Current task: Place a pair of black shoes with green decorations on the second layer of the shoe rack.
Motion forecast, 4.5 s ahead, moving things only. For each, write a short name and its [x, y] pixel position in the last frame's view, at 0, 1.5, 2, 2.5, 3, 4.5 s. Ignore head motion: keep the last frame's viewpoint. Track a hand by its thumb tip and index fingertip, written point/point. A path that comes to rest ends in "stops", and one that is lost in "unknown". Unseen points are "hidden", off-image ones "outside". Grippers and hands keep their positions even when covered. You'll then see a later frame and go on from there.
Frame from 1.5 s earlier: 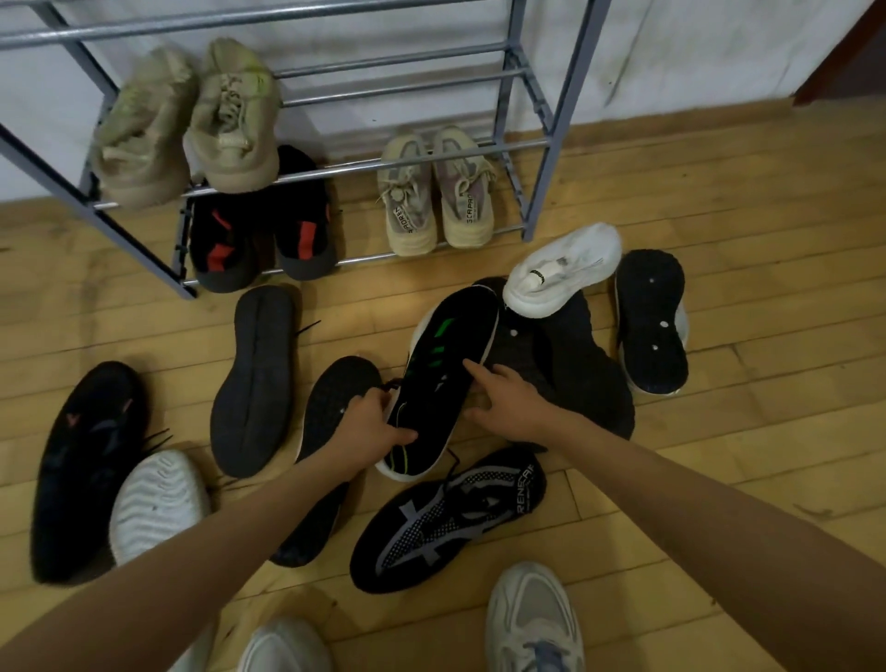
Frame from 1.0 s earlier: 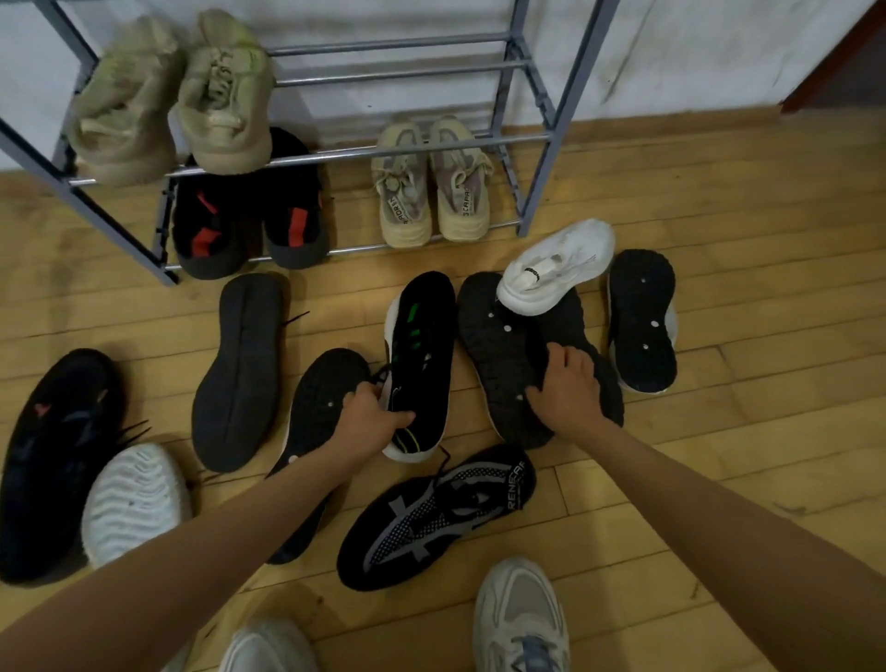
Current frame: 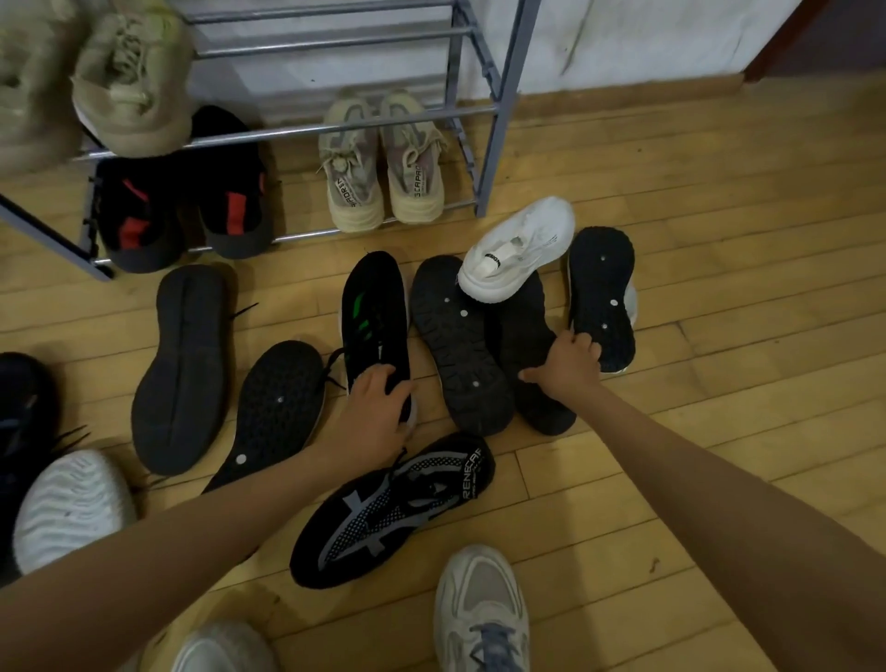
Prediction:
black sneaker with green stripes: [377, 333] [369, 341] [369, 341] [369, 341] [369, 341] [364, 362]
black sneaker with green stripes: [460, 344] [460, 344] [460, 344] [460, 344] [460, 344] [425, 329]
white knit sneaker with black sole: [270, 423] [262, 414] [279, 398] [260, 393] [264, 383] [264, 383]
black sneaker with orange marks: [183, 369] [180, 361] [154, 328] [161, 354] [164, 378] [164, 378]
left hand: [399, 433]/[406, 390] [201, 425]/[139, 402] [112, 445]/[115, 386] [168, 428]/[170, 382] [371, 391]/[348, 357] [373, 416]/[334, 366]
right hand: [519, 371]/[564, 335] [223, 438]/[241, 376] [247, 408]/[244, 385] [237, 399]/[233, 385] [430, 371]/[454, 329] [413, 367]/[423, 329]

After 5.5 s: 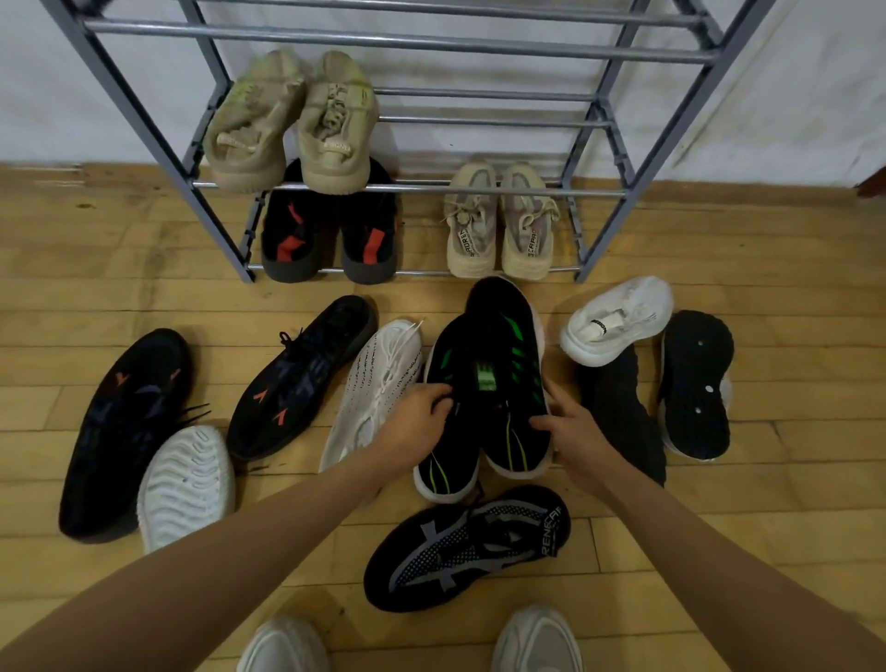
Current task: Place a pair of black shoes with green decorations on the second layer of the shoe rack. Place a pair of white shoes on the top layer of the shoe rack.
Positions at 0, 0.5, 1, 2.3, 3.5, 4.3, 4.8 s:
black sneaker with green stripes: [450, 409] [456, 405] [449, 393] [458, 134] stops
black sneaker with green stripes: [508, 377] [520, 394] [515, 379] [540, 135] stops
white sneaker with white sole: [616, 320] [616, 320] [616, 320] [616, 320] [616, 320] [641, 313] [636, 318]
left hand: [447, 401]/[450, 389] [452, 465]/[418, 440] [436, 421]/[436, 427] [453, 157]/[451, 168] [470, 190]/[460, 179] [609, 346]/[580, 312] [603, 336]/[579, 325]
right hand: [531, 422]/[529, 380] [522, 453]/[531, 431] [535, 413]/[524, 395] [587, 147]/[578, 145] [576, 175]/[581, 158] [673, 366]/[712, 347] [652, 409]/[713, 382]

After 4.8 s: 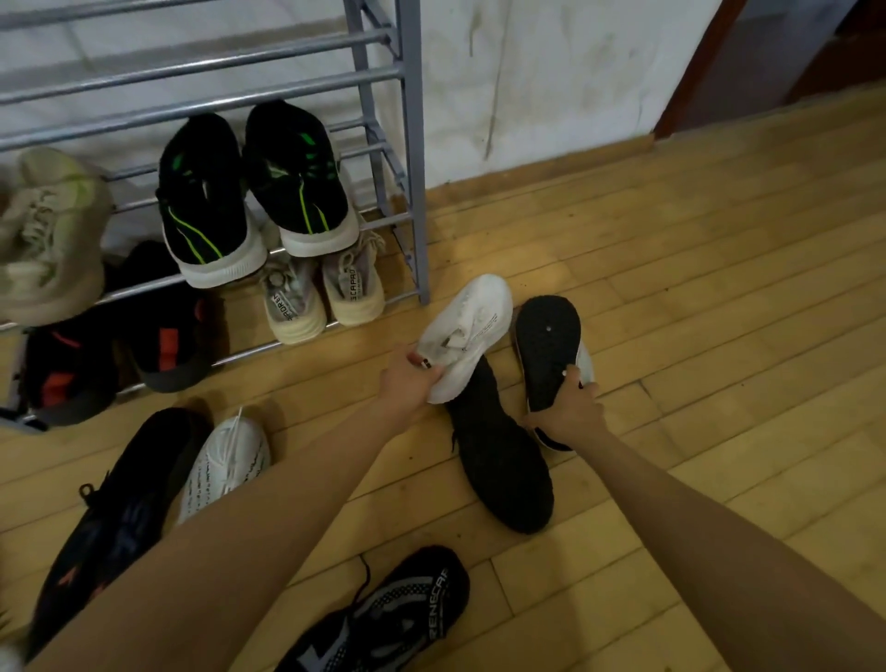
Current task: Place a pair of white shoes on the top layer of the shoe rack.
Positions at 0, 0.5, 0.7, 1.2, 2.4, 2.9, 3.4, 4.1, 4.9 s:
white knit sneaker with black sole: [221, 478] [221, 478] [221, 478] [221, 478] [221, 478] [216, 539] [223, 534] [190, 537] [45, 353]
white knit sneaker with black sole: [552, 370] [458, 370] [414, 399] [357, 423] [236, 459] [292, 471] [294, 469] [277, 476] [137, 263]
white sneaker with white sole: [464, 337] [371, 385] [295, 445] [277, 492] [155, 603] stops
left hand: [445, 362]/[424, 356] [353, 445]/[325, 424] [292, 499]/[278, 477] [303, 573]/[292, 559] [229, 469]/[243, 437] [203, 535]/[166, 504] [227, 612]/[178, 583] [164, 656]/[168, 612] [40, 497]/[55, 431]
right hand: [518, 418]/[569, 367] [452, 442]/[487, 374] [428, 468]/[445, 395] [366, 476]/[393, 404] [259, 465]/[278, 441] [295, 538]/[347, 439] [314, 550]/[350, 470] [314, 545]/[333, 469] [229, 383]/[231, 274]

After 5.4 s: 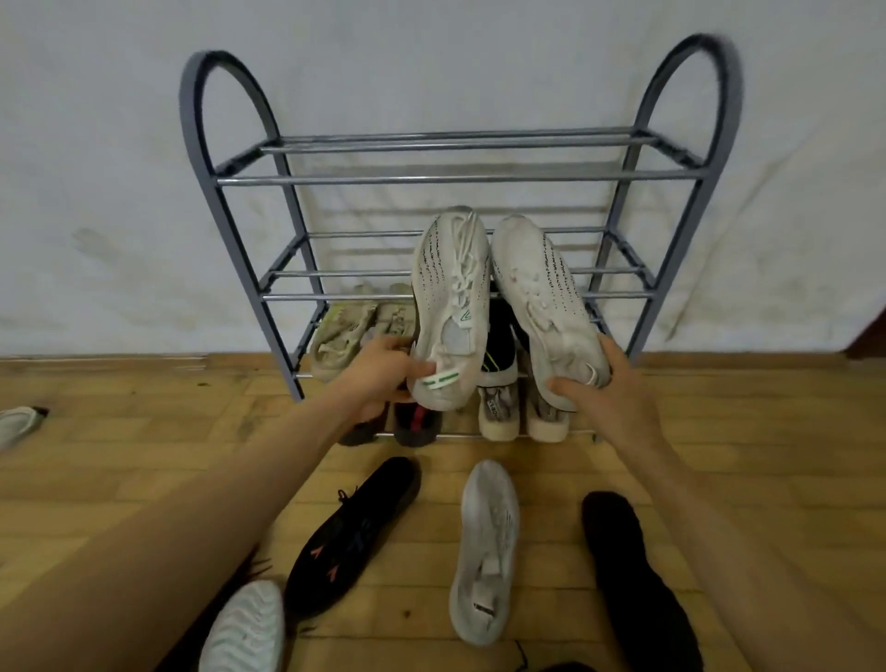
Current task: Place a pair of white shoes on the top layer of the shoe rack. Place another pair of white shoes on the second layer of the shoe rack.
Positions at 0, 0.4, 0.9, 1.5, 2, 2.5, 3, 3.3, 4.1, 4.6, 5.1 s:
white knit sneaker with black sole: [450, 308] [505, 249] [528, 243] [520, 255] stops
white knit sneaker with black sole: [550, 312] [582, 261] [592, 246] [580, 253] [587, 250] stops
white sneaker with white sole: [485, 551] [485, 551] [485, 551] [485, 551] [485, 551] [485, 551] [485, 551] [408, 531] [388, 536] [478, 533] [485, 531]
white sneaker with white sole: [245, 635] [245, 635] [245, 635] [245, 635] [245, 635] [245, 635] [245, 635] outside [270, 574] [363, 567] [381, 567]
left hand: [438, 369]/[425, 344] [493, 293]/[493, 287] [512, 269]/[520, 267] [511, 269]/[509, 272] [505, 283]/[510, 288] [467, 509]/[469, 481] [424, 605]/[417, 573] [300, 646]/[292, 589] [330, 556]/[322, 530] [386, 562]/[362, 535] outside/[341, 586]
right hand: [547, 380]/[578, 335] [579, 300]/[608, 281] [592, 267]/[622, 259] [570, 259]/[611, 261] [576, 301]/[618, 267] [557, 511]/[559, 470] [433, 598]/[504, 542] [411, 612]/[451, 537] [420, 618]/[444, 542] [479, 601]/[519, 541] [472, 617]/[535, 553]

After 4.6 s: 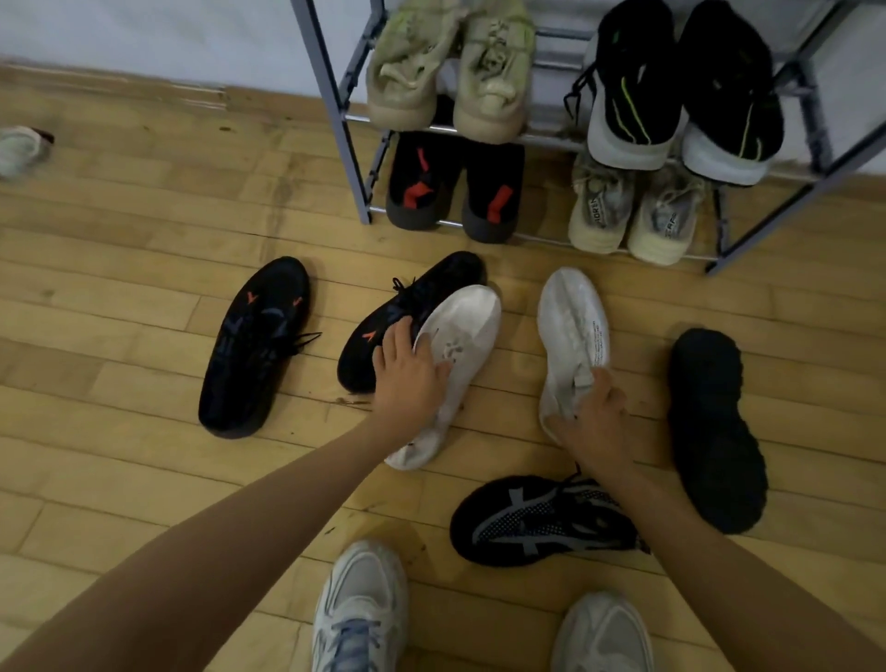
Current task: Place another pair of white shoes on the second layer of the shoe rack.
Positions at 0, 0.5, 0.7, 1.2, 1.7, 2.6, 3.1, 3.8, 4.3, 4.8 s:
white sneaker with white sole: [573, 353] [571, 349] [571, 349] [577, 346] [639, 174] outside outside outside outside outside
white sneaker with white sole: [446, 371] [452, 369] [449, 368] [469, 341] [521, 117] outside outside outside outside outside
left hand: [449, 362]/[422, 331] [448, 460]/[397, 375] [445, 448]/[397, 381] [474, 425]/[435, 360] [520, 273]/[475, 175] outside outside outside outside [651, 309]/[670, 252]
right hand: [541, 413]/[597, 366] [531, 426]/[611, 380] [537, 425]/[611, 382] [571, 404]/[604, 365] [646, 311]/[717, 219] outside outside outside outside [766, 300]/[785, 251]

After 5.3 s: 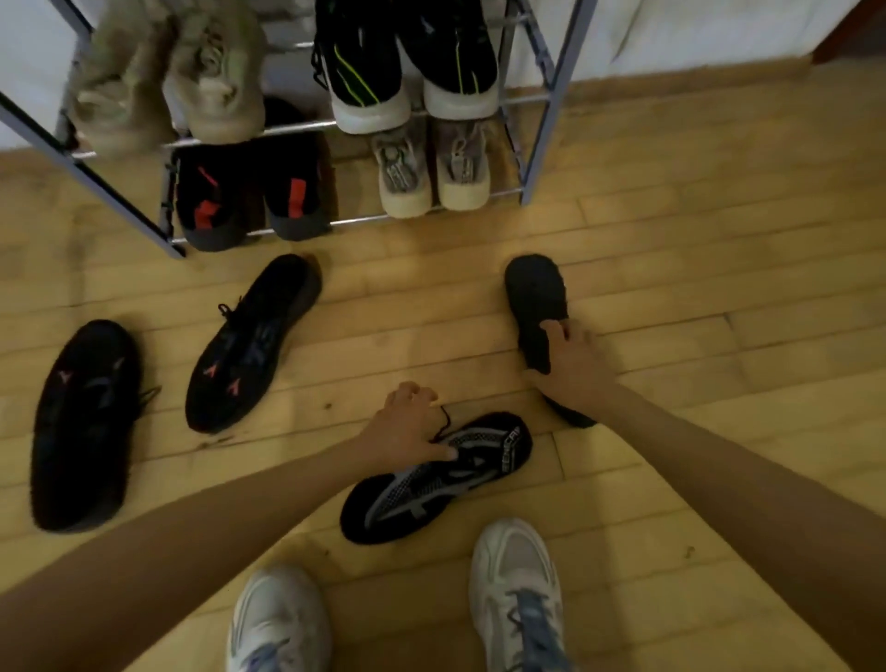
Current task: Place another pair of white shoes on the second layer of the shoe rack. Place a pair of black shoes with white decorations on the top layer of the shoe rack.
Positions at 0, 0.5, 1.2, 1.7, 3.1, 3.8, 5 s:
black sneaker with white pattern: [436, 477] [424, 438] [409, 392] [410, 391] [296, 359] [355, 361] hidden
black sneaker with white pattern: [548, 337] [548, 337] [556, 333] [487, 330] [412, 367] [458, 340] outside
left hand: [460, 452]/[436, 387] [416, 474]/[425, 394] [448, 410]/[405, 363] [411, 368]/[392, 351] [292, 411]/[299, 395] [409, 433]/[324, 390] outside
right hand: [529, 367]/[544, 321] [456, 437]/[464, 398] [523, 347]/[548, 317] [471, 352]/[484, 304] [426, 425]/[453, 350] [447, 409]/[492, 340] outside

